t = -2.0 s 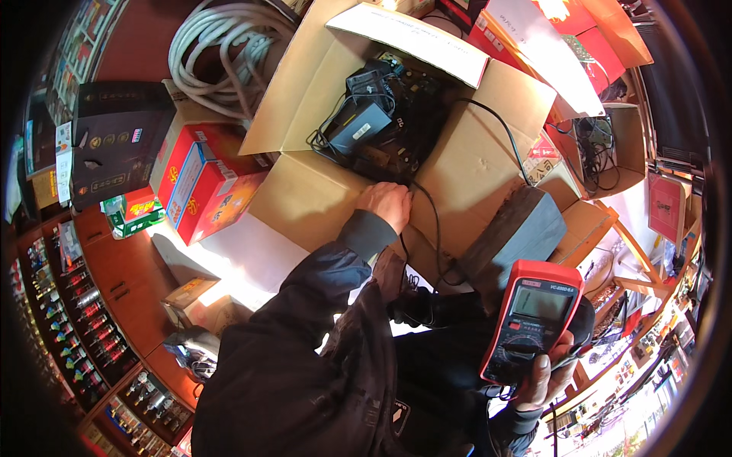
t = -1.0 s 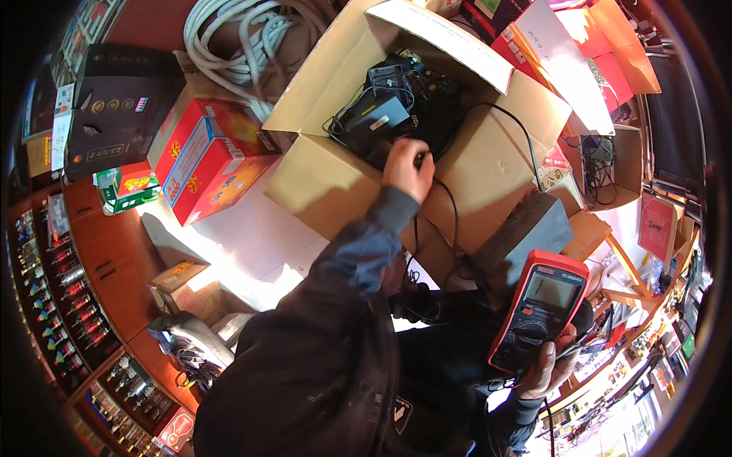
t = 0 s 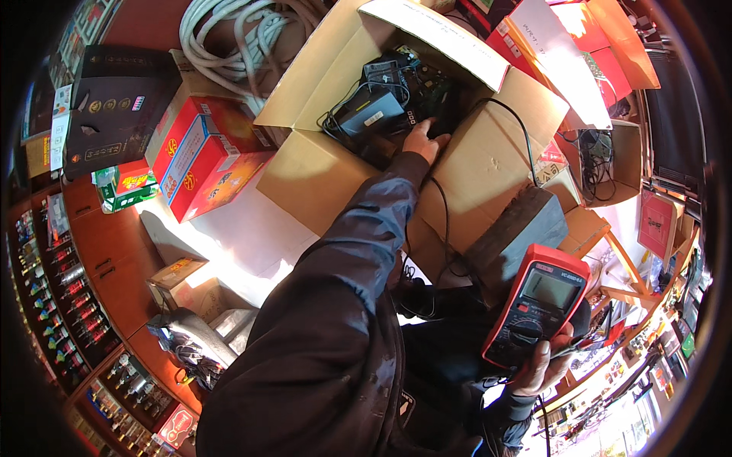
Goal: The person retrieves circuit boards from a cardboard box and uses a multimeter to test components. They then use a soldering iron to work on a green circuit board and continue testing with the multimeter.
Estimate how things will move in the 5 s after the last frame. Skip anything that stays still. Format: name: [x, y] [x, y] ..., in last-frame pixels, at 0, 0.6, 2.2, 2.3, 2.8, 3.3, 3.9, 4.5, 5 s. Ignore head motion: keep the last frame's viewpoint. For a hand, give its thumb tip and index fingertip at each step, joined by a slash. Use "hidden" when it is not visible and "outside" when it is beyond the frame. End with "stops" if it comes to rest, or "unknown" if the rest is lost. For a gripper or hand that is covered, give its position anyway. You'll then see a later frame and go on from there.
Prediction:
red digital multimeter with probes: [535, 308] [534, 309] [533, 307] [533, 307] [531, 309] [529, 310] [536, 330] [540, 346] [541, 346]
black plastic casing tray: hidden [372, 73] [491, 184] stops
narrow yellow circuit board: hidden hidden hidden hidden [383, 125] [402, 162] [506, 246] [518, 312] [522, 327]
left hand: [448, 136]/[433, 119] [363, 94]/[358, 89] [413, 144]/[396, 140] [415, 141]/[396, 138] [389, 134]/[379, 127] [388, 181]/[406, 154] [474, 250]/[475, 202] [482, 285]/[503, 275] [484, 294]/[511, 294]
right hand: [544, 345]/[561, 317] [545, 346]/[557, 314] [537, 353]/[553, 323] [537, 353]/[552, 323] [537, 350]/[547, 333] [537, 346]/[557, 317] [543, 357]/[560, 340] [543, 369]/[553, 358] [545, 367]/[553, 358]

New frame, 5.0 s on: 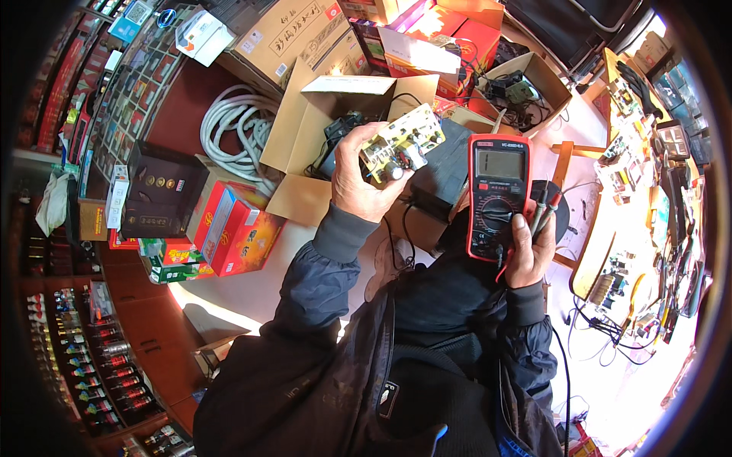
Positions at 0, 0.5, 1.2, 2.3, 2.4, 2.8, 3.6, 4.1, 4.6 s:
red digital multimeter with probes: [498, 199] [497, 198] [497, 198] [496, 192] [497, 192] [500, 192] [487, 189] [479, 182] [491, 191]
pale circuit board with green underside: hidden hidden hidden hidden hidden hidden hidden [360, 142] [405, 150]
left hand: [402, 171]/[373, 128] [401, 175]/[365, 130] [399, 171]/[367, 130] [392, 174]/[368, 149] [369, 168]/[353, 152] [369, 154]/[367, 154] [382, 138]/[381, 138] [357, 147]/[347, 141] [392, 173]/[398, 158]
right hand: [522, 216]/[525, 206] [519, 216]/[523, 205] [519, 218]/[525, 200] [516, 210]/[526, 189] [517, 210]/[526, 189] [516, 204]/[529, 194] [495, 202]/[514, 185] [491, 204]/[503, 183] [512, 214]/[520, 190]

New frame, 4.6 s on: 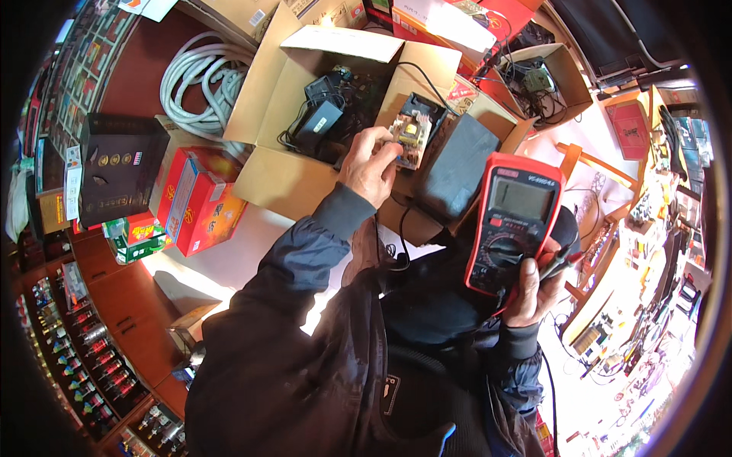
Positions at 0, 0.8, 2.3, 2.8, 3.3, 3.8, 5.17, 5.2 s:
red digital multimeter with probes: [511, 226] [530, 241] [532, 248] [539, 250] [534, 249] [527, 249] stops
pale circuit board with green underside: [409, 139] [408, 144] [408, 136] [400, 141] [457, 148] [473, 154] [450, 151] [450, 152]
left hand: [389, 164]/[400, 150] [389, 177]/[375, 167] [386, 159]/[384, 155] [375, 168]/[371, 163] [427, 177]/[432, 173] [438, 206]/[434, 194] [415, 199]/[406, 188] [414, 199]/[405, 188]
right hand: [529, 263]/[543, 232] [547, 275]/[558, 250] [545, 282]/[561, 258] [550, 285]/[563, 262] [545, 280]/[558, 263] [543, 275]/[549, 261] [541, 277]/[543, 272] [541, 277]/[543, 272]

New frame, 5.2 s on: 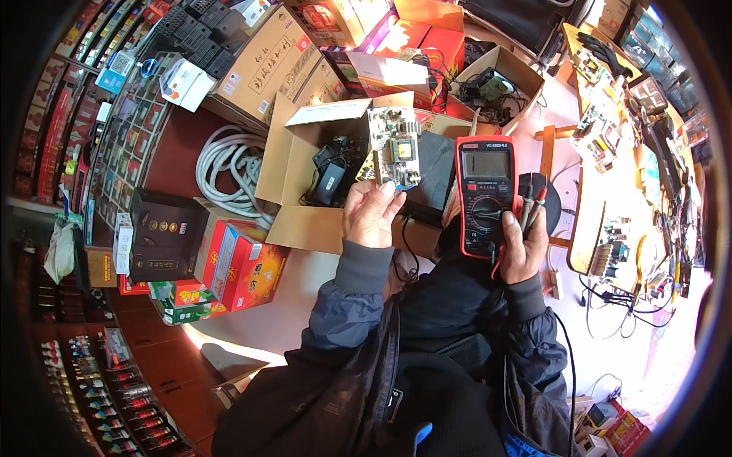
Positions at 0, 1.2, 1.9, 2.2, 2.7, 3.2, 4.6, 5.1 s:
red digital multimeter with probes: [486, 199] [486, 197] [487, 196] [488, 195] [489, 196] [489, 193] [471, 187] [479, 185]
pale circuit board with green underside: [396, 147] [394, 145] [394, 146] [392, 148] [425, 163] [433, 175] stops
black power adapter brick: [328, 183] [328, 183] [328, 183] [328, 183] [328, 183] [328, 183] [297, 162] [403, 107]
left hand: [384, 188]/[378, 183] [382, 185]/[377, 182] [383, 185]/[380, 183] [377, 184]/[379, 183] [409, 176]/[408, 178] [401, 190]/[399, 193] [296, 171]/[296, 162] [411, 118]/[396, 102]
right hand: [512, 212]/[514, 210] [510, 213]/[512, 198] [510, 212]/[513, 198] [510, 211]/[513, 199] [512, 211]/[515, 197] [513, 209]/[519, 191] [487, 199]/[501, 180] [495, 197]/[511, 181]

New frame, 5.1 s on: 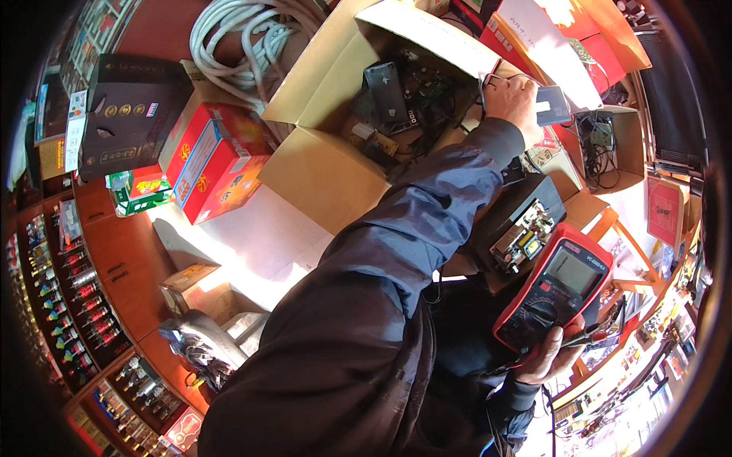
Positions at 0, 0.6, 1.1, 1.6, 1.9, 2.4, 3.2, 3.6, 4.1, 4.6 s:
red digital multimeter with probes: [552, 290] [551, 297] [546, 304] [550, 293] [551, 301] [562, 328] stops
wide yellow circuit board with transformer: [375, 139] [375, 139] [374, 125] [373, 109] [452, 120] [569, 201] [577, 225] [564, 231] [565, 232] [551, 231]
left hand: [536, 127]/[532, 92] [347, 107]/[347, 106] [359, 130]/[349, 126] [356, 108]/[332, 112] [413, 122]/[408, 134] [531, 217]/[529, 239] [535, 246]/[539, 260] [531, 273]/[535, 259] [526, 275]/[528, 262] [500, 249]/[513, 268]
right hand: [558, 333]/[576, 312] [550, 344]/[578, 323] [542, 352]/[572, 328] [551, 337]/[575, 308] [555, 336]/[576, 318] [559, 352]/[573, 343] [561, 351]/[568, 343] stops

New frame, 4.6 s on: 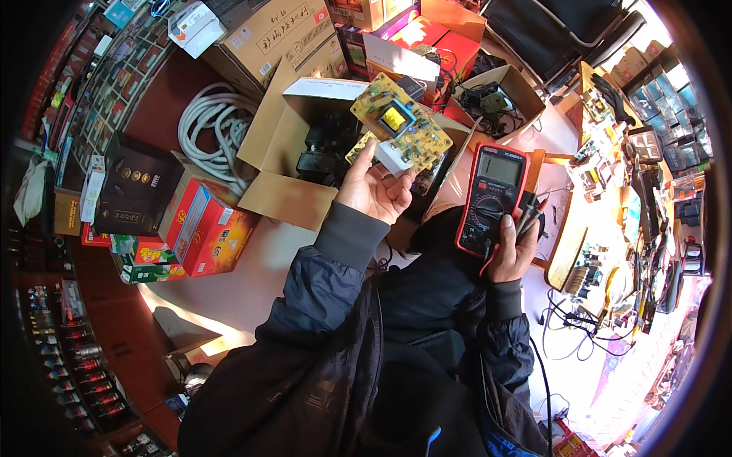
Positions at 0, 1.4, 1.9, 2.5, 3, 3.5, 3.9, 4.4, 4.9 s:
red digital multimeter with probes: [492, 202] [491, 201] [489, 200] [483, 194] [469, 187] [466, 188] [473, 198] stops
wide yellow circuit board with transformer: [399, 122] [388, 125] [388, 123] [297, 117] [407, 130] [401, 136] stops
small black plastic cover: [324, 116] [324, 116] [324, 116] [324, 116] [324, 116] [322, 158] [316, 158] [309, 158] [321, 157]
left hand: [366, 139]/[396, 159] [357, 141]/[389, 159] [369, 144]/[394, 159] [286, 127]/[302, 141] [405, 122]/[389, 140] [319, 155]/[313, 159] [344, 149]/[327, 148] [302, 177]/[290, 170] [321, 166]/[316, 159]
right hand: [510, 219]/[513, 213] [508, 218]/[511, 211] [508, 217]/[512, 211] [501, 214]/[510, 200] [490, 203]/[497, 186] [483, 204]/[495, 185] [482, 214]/[510, 199] [485, 214]/[511, 201] [484, 213]/[511, 194]

